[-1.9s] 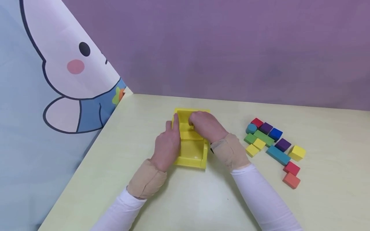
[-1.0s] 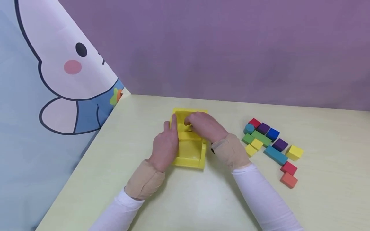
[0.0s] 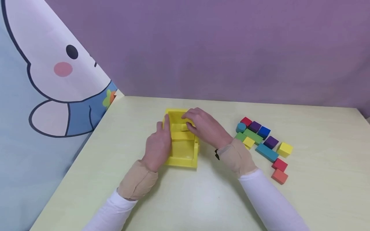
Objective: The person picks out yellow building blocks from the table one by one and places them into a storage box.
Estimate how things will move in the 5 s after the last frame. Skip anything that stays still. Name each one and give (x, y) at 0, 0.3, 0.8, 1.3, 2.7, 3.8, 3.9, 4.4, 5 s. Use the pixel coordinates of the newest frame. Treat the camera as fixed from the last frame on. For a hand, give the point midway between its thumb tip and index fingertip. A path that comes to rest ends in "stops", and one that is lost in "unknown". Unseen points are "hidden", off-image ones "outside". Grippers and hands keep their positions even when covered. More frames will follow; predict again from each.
right hand: (183, 123) (188, 124) (195, 126) (201, 130) (231, 150) (236, 153) (236, 153) (235, 152) (233, 149)

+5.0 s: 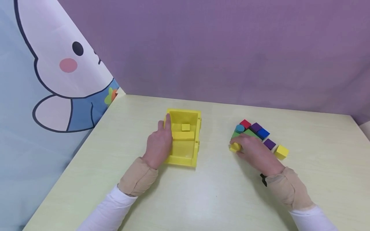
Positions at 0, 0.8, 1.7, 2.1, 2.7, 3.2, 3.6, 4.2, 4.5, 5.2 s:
small yellow block: (235, 148) (230, 140) (219, 136) (213, 136) (201, 129) (196, 125) (194, 127) (190, 129) (188, 131) (187, 133)
right hand: (233, 150) (226, 144) (215, 139) (209, 139) (197, 133) (191, 129) (188, 130) (186, 131) (185, 133) (183, 136)

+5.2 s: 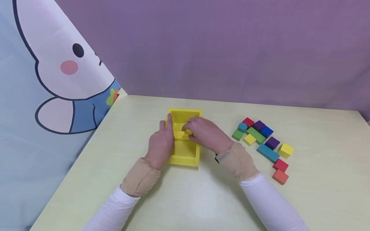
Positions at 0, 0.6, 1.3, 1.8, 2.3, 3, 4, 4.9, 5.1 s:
small yellow block: (188, 133) (187, 135) (185, 139) (184, 141) (185, 142) stops
right hand: (185, 136) (184, 139) (183, 141) (182, 143) (182, 143) (181, 139) (189, 135) (203, 137) (208, 138)

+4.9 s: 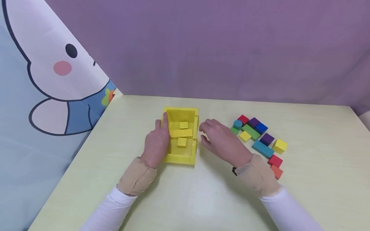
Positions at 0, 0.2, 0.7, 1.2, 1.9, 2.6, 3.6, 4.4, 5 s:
small yellow block: (245, 137) (245, 137) (245, 137) (245, 137) (245, 137) (245, 137) (240, 137) (241, 136) (234, 132)
right hand: (199, 135) (204, 136) (213, 138) (221, 138) (229, 138) (238, 138) (237, 140) (235, 139) (231, 134)

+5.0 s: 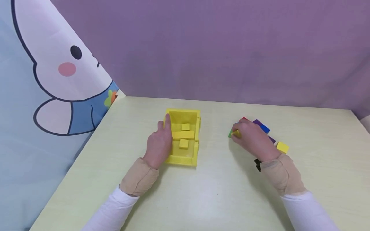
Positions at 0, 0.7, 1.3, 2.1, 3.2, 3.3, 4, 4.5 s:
small yellow block: (236, 133) (228, 131) (220, 128) (209, 127) (196, 127) (195, 127) (190, 131) (187, 133)
right hand: (233, 136) (223, 132) (213, 131) (203, 129) (190, 129) (189, 129) (185, 132) (182, 135)

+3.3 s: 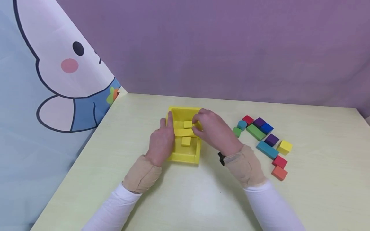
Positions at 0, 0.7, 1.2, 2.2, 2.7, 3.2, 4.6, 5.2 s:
small yellow block: (198, 125) (192, 128) (190, 131) (187, 137) hidden hidden hidden hidden
right hand: (192, 127) (187, 130) (185, 133) (184, 139) stops

